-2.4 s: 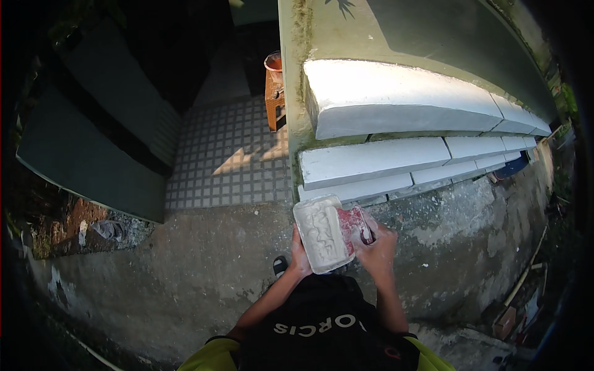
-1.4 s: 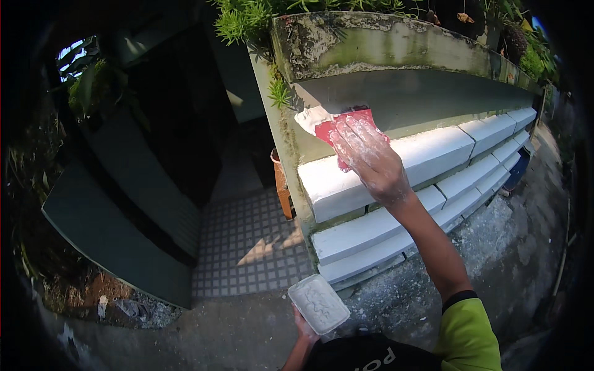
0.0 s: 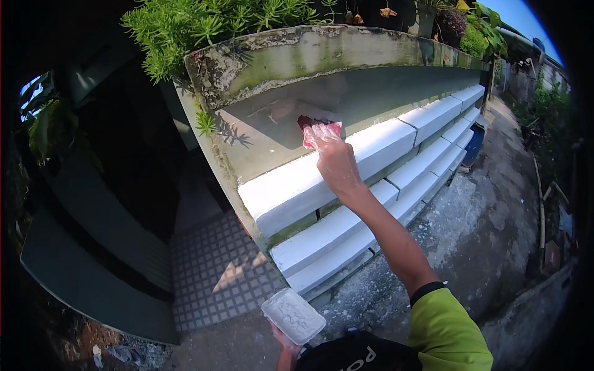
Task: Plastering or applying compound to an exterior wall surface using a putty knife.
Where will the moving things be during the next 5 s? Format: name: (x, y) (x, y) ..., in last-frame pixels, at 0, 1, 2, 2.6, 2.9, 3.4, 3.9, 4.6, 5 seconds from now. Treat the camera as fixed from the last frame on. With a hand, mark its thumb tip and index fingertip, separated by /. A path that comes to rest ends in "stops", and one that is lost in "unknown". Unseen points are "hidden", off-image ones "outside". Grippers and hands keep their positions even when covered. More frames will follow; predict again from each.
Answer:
red plastic putty scraper: (319, 132) (312, 125) (255, 140) (332, 105) (284, 124) (235, 151) (267, 130) (293, 104) (338, 104)
right hand: (327, 147)/(311, 131) (329, 123)/(331, 119) (274, 158)/(259, 148) (318, 125)/(320, 121) (289, 151)/(292, 120) (243, 184)/(243, 150) (256, 158)/(260, 137) (285, 127)/(289, 129) (331, 121)/(335, 112)

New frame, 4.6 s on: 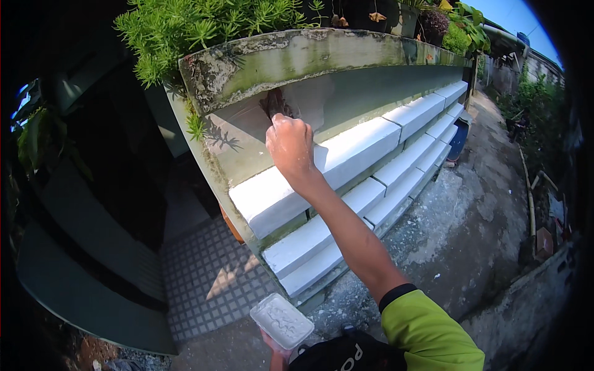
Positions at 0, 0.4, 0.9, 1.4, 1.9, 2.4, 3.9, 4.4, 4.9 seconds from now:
rectangular plastic tub of putty: (282, 322) (281, 322) (285, 325) (289, 327) (302, 325) (294, 326) (288, 328) hidden hidden
red plastic putty scraper: (278, 107) (322, 105) (337, 102) (324, 97) (297, 124) (283, 132) (226, 162) (253, 130) (272, 115)
left hand: (257, 324)/(272, 307) (256, 324)/(271, 307) (259, 327)/(276, 310) (268, 331)/(285, 315) (280, 329)/(296, 312) (269, 329)/(284, 311) (264, 331)/(278, 313) unknown
right hand: (271, 130)/(275, 132) (315, 123)/(319, 113) (337, 116)/(338, 107) (318, 122)/(320, 101) (303, 138)/(302, 120) (288, 151)/(287, 144) (241, 178)/(225, 153) (261, 152)/(255, 139) (275, 141)/(272, 130)

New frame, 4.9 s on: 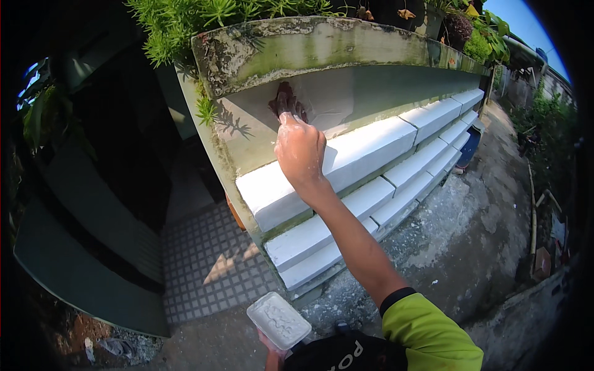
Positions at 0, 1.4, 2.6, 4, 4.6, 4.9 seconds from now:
rectangular plastic tub of putty: hidden hidden (309, 295) (313, 305) (300, 310) (294, 312)
red plastic putty scraper: (289, 104) (322, 124) (309, 293) (322, 291) (302, 295) (296, 300)
right hand: (290, 130)/(287, 120) (316, 139)/(316, 136) (316, 297)/(310, 282) (326, 289)/(318, 274) (307, 300)/(304, 284) (301, 301)/(303, 285)

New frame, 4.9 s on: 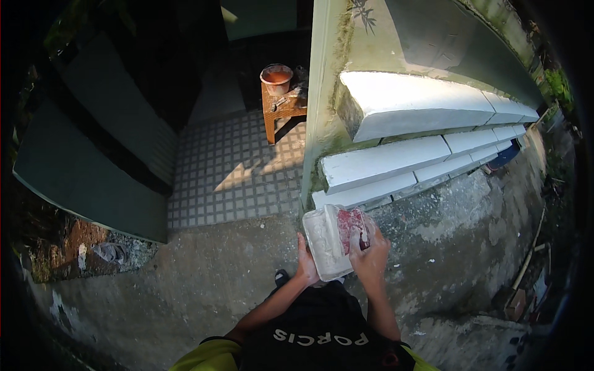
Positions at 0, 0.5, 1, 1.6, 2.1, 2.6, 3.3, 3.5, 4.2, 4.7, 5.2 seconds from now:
rectangular plastic tub of putty: (329, 243) (324, 242) (332, 231) (313, 238) (296, 239) (295, 237) (298, 235) (297, 236) (299, 236) (298, 234) (293, 232)
red plastic putty scraper: (349, 230) (353, 236) (366, 227) (443, 96) (394, 23) (397, 35) (362, 43) (358, 32) (424, 50) (387, 40) (365, 41)
left hand: (297, 233)/(327, 227) (291, 230)/(321, 224) (296, 227)/(324, 215) (277, 237)/(304, 218) (260, 239)/(285, 222) (260, 234)/(287, 218) (263, 232)/(289, 217) (263, 234)/(288, 220) (265, 232)/(291, 217) (264, 229)/(290, 214) (259, 228)/(285, 213)
right hand: (355, 233)/(361, 215) (363, 235)/(366, 219) (376, 226)/(375, 207) (458, 110)/(465, 93) (371, 59)/(397, 27) (371, 69)/(408, 33) (334, 63)/(361, 30) (337, 64)/(371, 33) (410, 72)/(434, 48) (379, 68)/(396, 44) (356, 70)/(366, 51)

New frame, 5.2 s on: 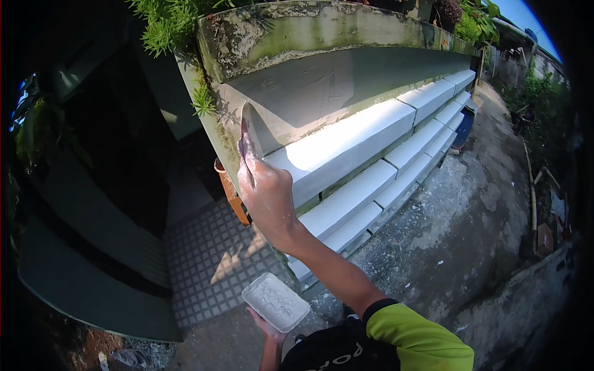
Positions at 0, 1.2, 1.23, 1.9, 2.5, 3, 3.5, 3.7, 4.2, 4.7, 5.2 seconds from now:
rectangular plastic tub of putty: (276, 302) (283, 300) (284, 300) (295, 294) (296, 294) (290, 298) (283, 303) (280, 305) stops
red plastic putty scraper: (246, 135) (278, 111) (295, 109) (374, 79) (370, 86) (339, 98) (280, 124) (289, 104) (286, 97) (346, 84) (351, 85)
left hand: (245, 308)/(263, 289) (252, 306)/(269, 286) (252, 306)/(269, 286) (263, 301)/(279, 280) (266, 302)/(282, 280) (259, 303)/(277, 282) unknown
right hand: (248, 165)/(250, 144) (290, 140)/(288, 115) (307, 130)/(306, 106) (373, 95)/(378, 80) (361, 107)/(364, 95) (328, 117)/(331, 115) (277, 150)/(281, 149) (274, 134)/(279, 125) (275, 128)/(284, 107) (339, 99)/(344, 91) (346, 102)/(353, 88)

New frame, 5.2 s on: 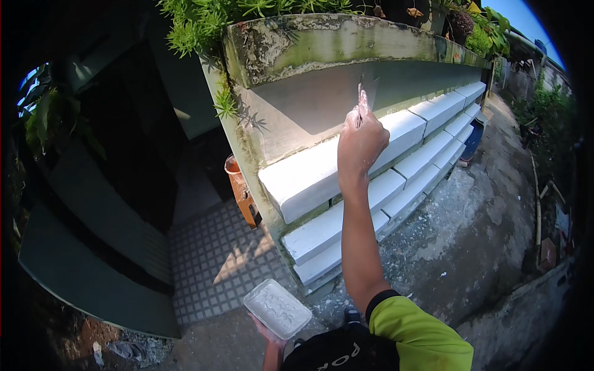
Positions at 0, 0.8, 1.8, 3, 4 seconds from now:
rectangular plastic tub of putty: (278, 310) (279, 305) (298, 288) (296, 297) (281, 311)
red plastic putty scraper: (360, 97) (284, 111) (295, 286) (325, 279) (260, 126)
left hand: (247, 313)/(265, 295) (248, 309)/(266, 290) (269, 288)/(292, 275) (263, 300)/(289, 284) (250, 315)/(267, 297)
right hand: (355, 114)/(361, 101) (276, 145)/(279, 123) (302, 286)/(298, 276) (333, 275)/(324, 261) (270, 168)/(269, 121)

